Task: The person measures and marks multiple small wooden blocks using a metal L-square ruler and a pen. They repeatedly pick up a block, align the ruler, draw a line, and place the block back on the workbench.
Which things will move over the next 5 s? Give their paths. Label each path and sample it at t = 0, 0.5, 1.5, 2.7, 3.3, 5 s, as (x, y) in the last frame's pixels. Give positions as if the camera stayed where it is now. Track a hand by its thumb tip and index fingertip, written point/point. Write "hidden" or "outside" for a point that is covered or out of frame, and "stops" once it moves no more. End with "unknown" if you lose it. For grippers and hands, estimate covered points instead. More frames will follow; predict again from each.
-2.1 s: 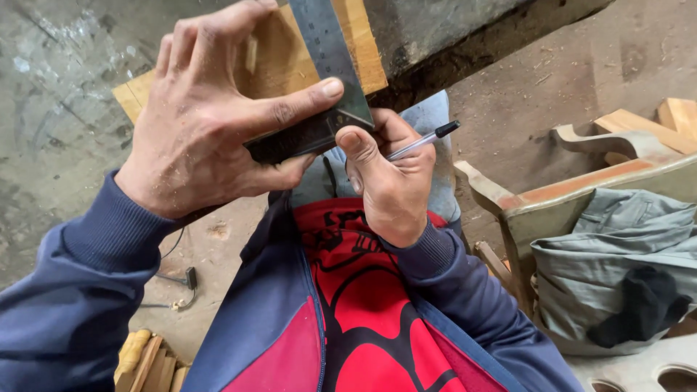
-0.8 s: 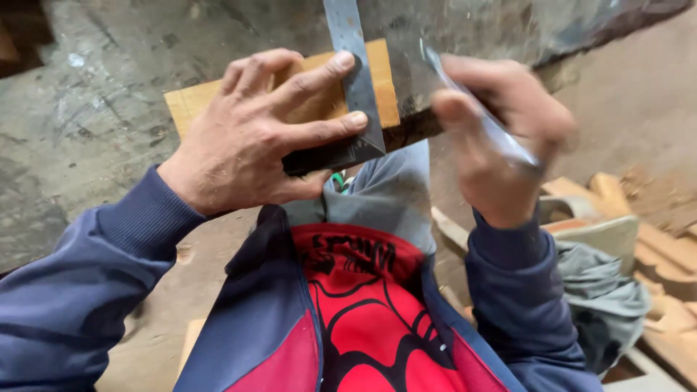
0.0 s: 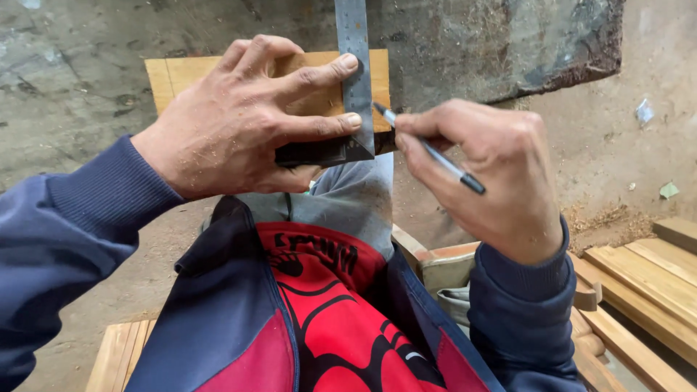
light wooden block: (272, 98) (277, 93) (266, 162) (288, 95) (302, 79) (307, 84)
metal L-square with black handle: (353, 46) (354, 49) (518, 289) (366, 151) (363, 135) (360, 135)
clear pen with black end: (429, 149) (387, 169) hidden (411, 74) (420, 76) (567, 82)
left hand: (319, 178)/(357, 127) (325, 178)/(357, 113) (378, 190)/(396, 113) (291, 35)/(299, 26) (290, 27)/(294, 15) (293, 36)/(289, 15)
right hand: (401, 137)/(400, 135) (366, 146)/(356, 189) (516, 176)/(565, 237) (399, 73)/(383, 37) (403, 64)/(386, 33) (566, 27)/(472, 51)

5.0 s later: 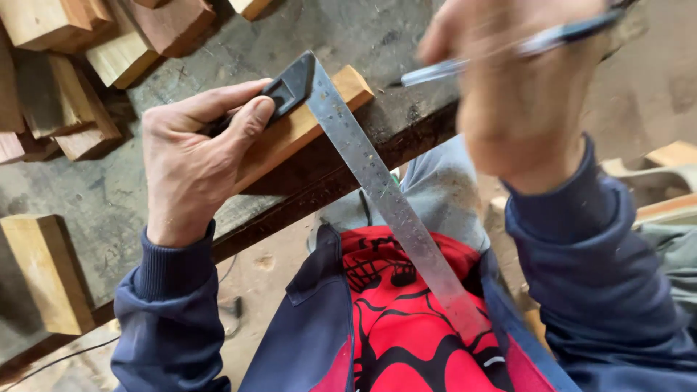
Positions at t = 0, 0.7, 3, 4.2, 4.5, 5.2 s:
light wooden block: (279, 139) (258, 151) (273, 200) (313, 168) (313, 165) (314, 162)
metal L-square with black handle: (362, 155) (355, 160) (442, 230) (375, 173) stops
clear pen with black end: (512, 49) (398, 124) hidden (446, 188) stops
left hand: (269, 100)/(267, 83) (255, 102)/(267, 88) (374, 309)/(357, 237) (306, 107)/(308, 102) stops
right hand: (441, 16)/(410, 52) (348, 109)/(356, 111) (432, 254)/(428, 212) (403, 162)/(402, 154) stops

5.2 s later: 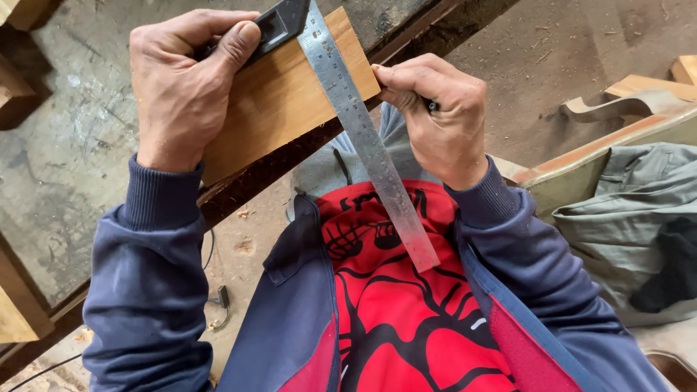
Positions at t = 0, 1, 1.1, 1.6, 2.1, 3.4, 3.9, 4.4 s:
metal L-square with black handle: (348, 103) (348, 102) (348, 103) (345, 103) (348, 107) (349, 104) (326, 91) outside
clear pen with black end: (430, 106) (430, 107) (430, 107) (469, 53) (379, 77) (406, 125) (562, 166) (645, 125)
left hand: (259, 23)/(259, 20) (259, 24)/(261, 22) (259, 23)/(262, 23) (255, 30)/(259, 27) (253, 37)/(257, 31) (254, 28)/(259, 29) (210, 4)/(221, 17) (470, 130)/(485, 149)
right hand: (377, 83)/(374, 75) (379, 83)/(375, 75) (379, 84)/(376, 75) (554, 18)/(457, 27) (360, 63)/(358, 62) (389, 113)/(384, 120) (570, 114)/(553, 165) (538, 118)/(521, 30)

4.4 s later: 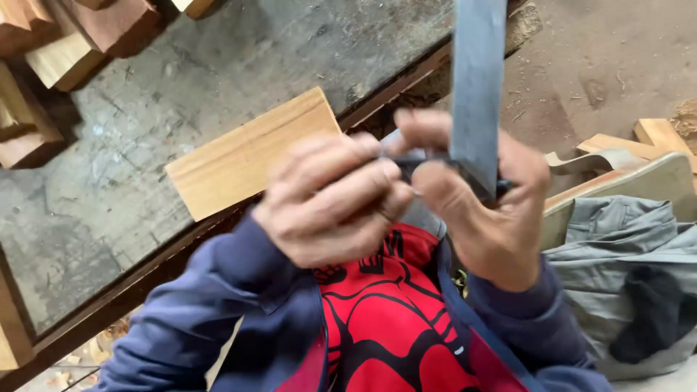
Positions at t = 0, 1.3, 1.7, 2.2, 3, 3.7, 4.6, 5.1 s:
light wooden block: (253, 155) (240, 146) (245, 152) (246, 145) (245, 146) (246, 147) stops
metal L-square with black handle: (477, 87) (260, 109) (261, 108) (275, 118) (278, 122) (278, 122) (277, 121) (273, 119)
clear pen with black end: (503, 186) (347, 189) (342, 183) (337, 185) (338, 186) (339, 185) (339, 185) (352, 185)
left hand: (384, 185)/(396, 199) (283, 182)/(229, 111) (300, 216)/(272, 134) (292, 189)/(286, 146) stops
right hand: (433, 178)/(414, 116) (306, 186)/(309, 170) (298, 177)/(309, 177) (300, 172)/(307, 181) (296, 175)/(303, 179) (297, 175)/(305, 180) (298, 175)/(304, 177) (326, 172)/(318, 175)

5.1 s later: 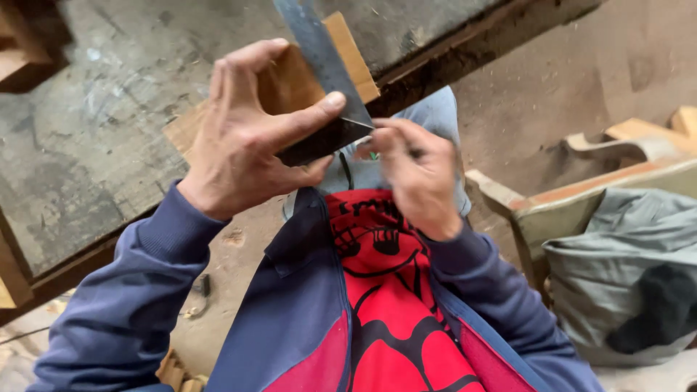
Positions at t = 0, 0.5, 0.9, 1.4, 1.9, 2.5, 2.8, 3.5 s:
light wooden block: (278, 96) (256, 113) (256, 114) (257, 112) (260, 109) (259, 110) stops
metal L-square with black handle: (322, 57) (311, 36) (313, 37) (312, 37) (317, 43) stops
clear pen with black end: (405, 150) (427, 87) (378, 103) (422, 140) (420, 150) (428, 172) (393, 101) (391, 125)
left hand: (329, 143)/(337, 97) (331, 161)/(336, 106) (328, 163)/(337, 106) (329, 158)/(337, 105) stops
right hand: (378, 132)/(364, 134) (421, 91)/(414, 101) (366, 102)/(361, 88) (403, 122)/(403, 122) (402, 137)/(400, 136) (401, 149)/(397, 150) (379, 103)/(379, 82) (378, 117)/(370, 115)

